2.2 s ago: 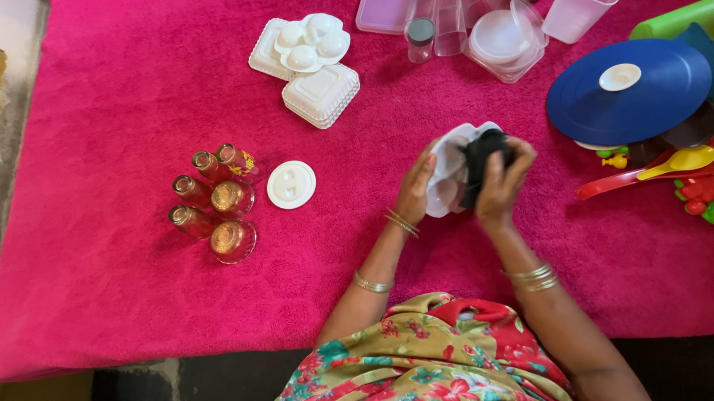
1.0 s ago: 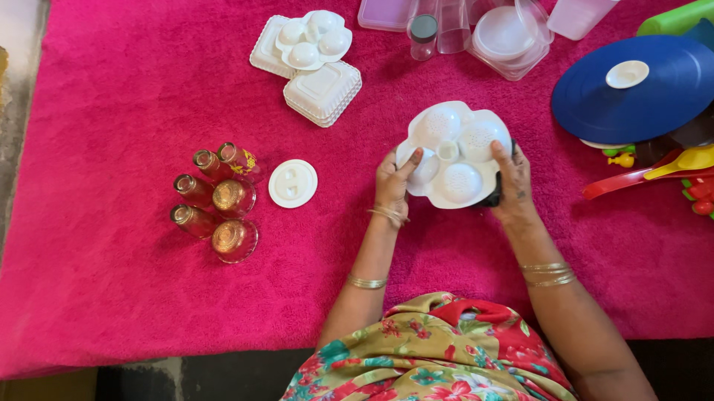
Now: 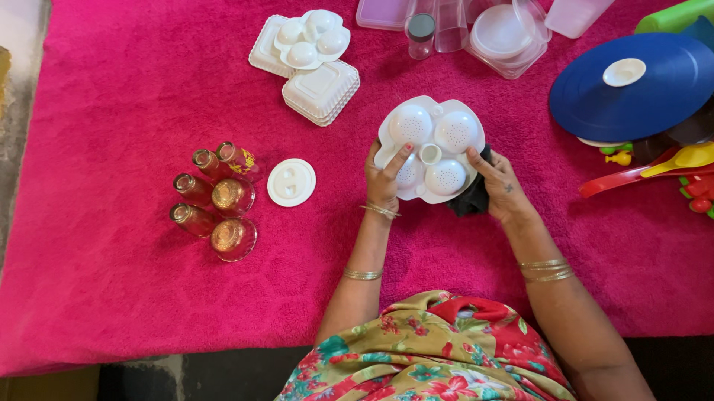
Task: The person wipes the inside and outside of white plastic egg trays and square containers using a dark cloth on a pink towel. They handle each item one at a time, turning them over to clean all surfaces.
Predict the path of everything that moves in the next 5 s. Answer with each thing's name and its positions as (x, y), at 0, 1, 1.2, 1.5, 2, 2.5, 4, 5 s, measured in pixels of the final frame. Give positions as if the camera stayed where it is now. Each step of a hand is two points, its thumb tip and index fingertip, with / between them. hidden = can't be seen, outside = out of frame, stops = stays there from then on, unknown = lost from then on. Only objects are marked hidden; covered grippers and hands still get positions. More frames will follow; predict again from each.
white plastic four-cup egg tray: (431, 150) (411, 143) (417, 145) (428, 148) (429, 168) (428, 166) (439, 162) (424, 154)
dark cloth: (471, 195) (467, 173) (469, 187) (471, 190) (482, 187) (480, 190) (491, 184) (473, 190)
left hand: (409, 148)/(399, 131) (386, 141)/(382, 132) (389, 142)/(387, 132) (403, 146)/(397, 133) (416, 155)/(413, 147) (416, 154)/(413, 146) (416, 153)/(418, 146) (385, 138)/(394, 135)
right hand: (472, 151)/(461, 149) (508, 146)/(468, 143) (482, 148)/(461, 141) (478, 148)/(464, 147) (467, 154)/(474, 167) (467, 151)/(467, 168) (478, 146)/(474, 150) (466, 161)/(459, 153)

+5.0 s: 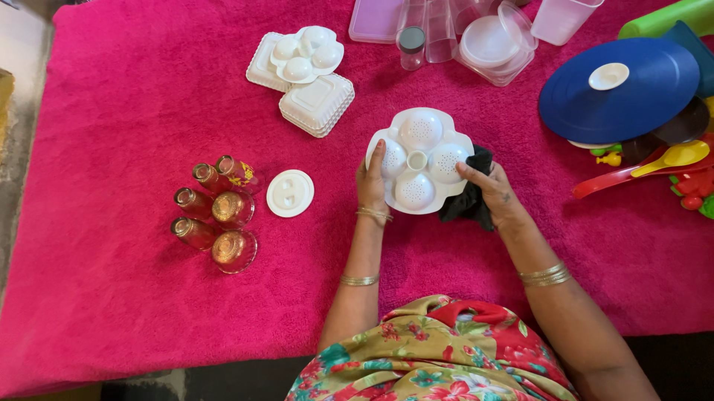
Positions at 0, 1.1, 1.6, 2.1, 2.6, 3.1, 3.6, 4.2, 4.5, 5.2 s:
white plastic four-cup egg tray: (419, 160) (426, 153) (426, 154) (424, 157) (422, 146) (401, 151) (301, 173) stops
white plastic four-cup egg tray: (306, 55) (306, 55) (306, 55) (306, 55) (306, 55) (306, 55) (306, 55) (306, 55) (311, 53) (392, 169)
dark cloth: (469, 194) (470, 190) (473, 194) (472, 190) (459, 189) (451, 199) (453, 196) (441, 201) (440, 201) (458, 185)
left hand: (380, 145)/(389, 142) (400, 151)/(403, 146) (398, 155)/(402, 149) (394, 155)/(396, 149) (403, 154)/(405, 147) (350, 153)/(352, 148) (288, 200)/(269, 195) (317, 107)/(292, 103) (305, 73)/(277, 77) (348, 161)/(362, 156)
right hand: (460, 166)/(453, 159) (471, 152)/(461, 155) (467, 155)/(468, 161) (464, 159)/(462, 159) (446, 171)/(454, 159) (444, 176)/(447, 182) (453, 167)/(454, 175) (449, 172)/(451, 169) (442, 173)/(447, 175) (476, 155)/(478, 154)

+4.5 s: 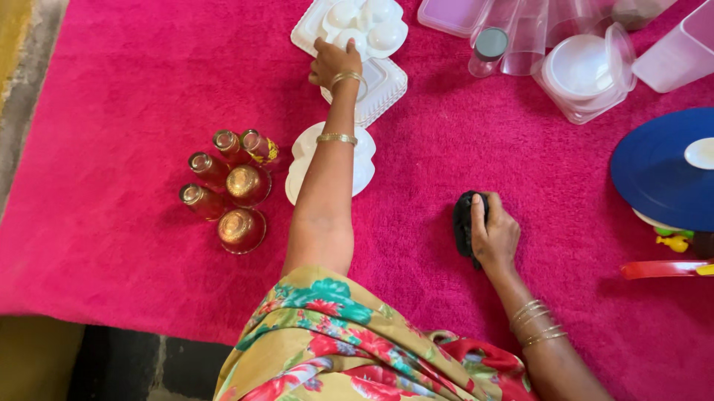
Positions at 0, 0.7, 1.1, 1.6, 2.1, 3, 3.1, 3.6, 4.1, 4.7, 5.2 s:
white plastic four-cup egg tray: (364, 23) (427, 179) (443, 204) (451, 211) (451, 211) (449, 207) (449, 201) (441, 201) (449, 211) (474, 203) (488, 208)
dark cloth: (466, 225) (489, 211) (434, 218) (445, 219) (477, 226) (462, 221) (462, 221) (448, 237) (459, 235) (491, 225) (487, 234)
left hand: (351, 42)/(319, 39) (377, 156)/(393, 152) (410, 170)/(431, 178) (420, 172)/(434, 184) (419, 171)/(435, 188) (411, 179)/(426, 186) (418, 187)/(430, 189) (422, 195)/(426, 202) (440, 213)/(446, 187) (468, 226)/(465, 197) (445, 230)/(480, 193)
right hand: (478, 197)/(481, 198) (520, 186)/(521, 183) (421, 216)/(429, 207) (430, 223)/(437, 208) (426, 186)/(430, 179) (441, 226)/(448, 203) (448, 219)/(465, 195) (442, 234)/(457, 201) (459, 223)/(471, 201) (479, 223)/(498, 212) (477, 214)/(496, 200)

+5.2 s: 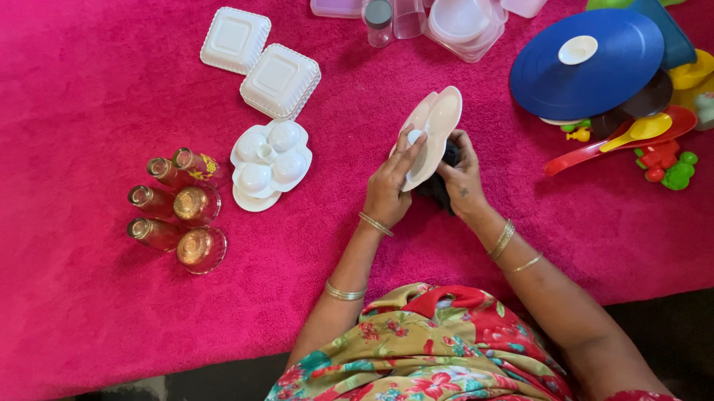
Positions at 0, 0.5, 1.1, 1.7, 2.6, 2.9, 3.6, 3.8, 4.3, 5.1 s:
white plastic four-cup egg tray: (428, 138) (399, 146) (399, 146) (403, 138) (396, 143) (411, 161) (415, 166) stops
dark cloth: (442, 173) (429, 158) (426, 163) (440, 164) (447, 165) (440, 134) (457, 154) (461, 157) (469, 158) (474, 159)
left hand: (405, 179)/(422, 133) (397, 164)/(404, 145) (397, 160)/(401, 144) (404, 167)/(400, 144) (383, 157)/(379, 141) (408, 170)/(408, 157) (404, 168)/(401, 157) (400, 167)/(397, 155) stops
right hand: (429, 157)/(442, 140) (416, 166)/(423, 149) (418, 168)/(425, 154) (449, 138)/(456, 130) (447, 141)/(458, 130) (429, 148)/(433, 118) (437, 150)/(452, 129) (442, 134)/(449, 122) (449, 141)/(448, 133) (453, 140)/(457, 134)

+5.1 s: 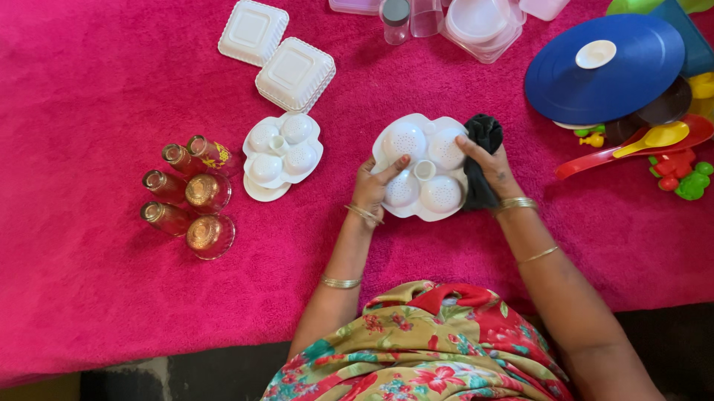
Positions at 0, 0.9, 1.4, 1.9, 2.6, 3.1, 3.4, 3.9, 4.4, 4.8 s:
white plastic four-cup egg tray: (423, 167) (408, 147) (423, 158) (419, 158) (423, 170) (415, 160) (414, 159) (406, 151) stops
dark cloth: (481, 158) (460, 156) (473, 148) (467, 142) (469, 141) (477, 143) (475, 137) (464, 142) (441, 142) (446, 150)
left hand: (407, 161)/(403, 151) (386, 148)/(380, 138) (403, 155)/(402, 150) (402, 155)/(402, 150) (407, 158)/(409, 163) (381, 146)/(392, 149) (377, 147)/(386, 145) (368, 143)/(379, 139) (373, 143)/(379, 144) (383, 142)/(377, 143)
right hand: (461, 138)/(465, 134) (441, 155)/(438, 146) (467, 127)/(460, 130) (456, 137)/(453, 132) (458, 139)/(459, 132) (465, 146)/(461, 132) (465, 137)/(462, 130) (450, 142)/(447, 145) (448, 153)/(445, 133) (449, 162)/(442, 140)

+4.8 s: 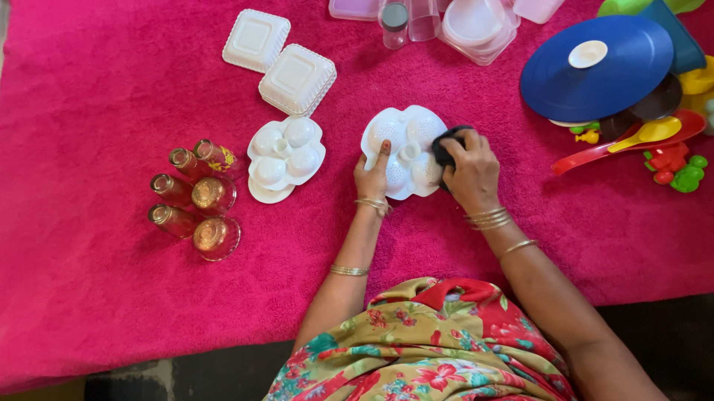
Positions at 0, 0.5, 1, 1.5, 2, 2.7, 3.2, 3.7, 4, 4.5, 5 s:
white plastic four-cup egg tray: (406, 151) (402, 154) (412, 157) (412, 148) (421, 133) (421, 136) (427, 126) stops
dark cloth: (448, 149) (465, 172) (457, 163) (451, 168) (432, 155) (445, 159) (456, 158) (453, 172) (469, 158) (459, 162) (448, 159)
left hand: (387, 143)/(381, 144) (381, 143)/(377, 144) (401, 154)/(395, 144) (399, 155)/(396, 147) (409, 143)/(413, 140) (411, 148)/(415, 143) (414, 143)/(421, 138) (418, 145)/(422, 141) (420, 149)/(424, 143) (417, 146)/(422, 144) (417, 144)/(424, 143)
right hand: (452, 161)/(444, 139) (453, 189)/(444, 175) (431, 179)/(434, 151) (448, 194)/(440, 180) (424, 170)/(423, 153) (434, 167)/(436, 149) (447, 164)/(456, 145) (450, 166)/(457, 157) (471, 144)/(480, 131) (459, 157)/(464, 142) (450, 163)/(452, 145)

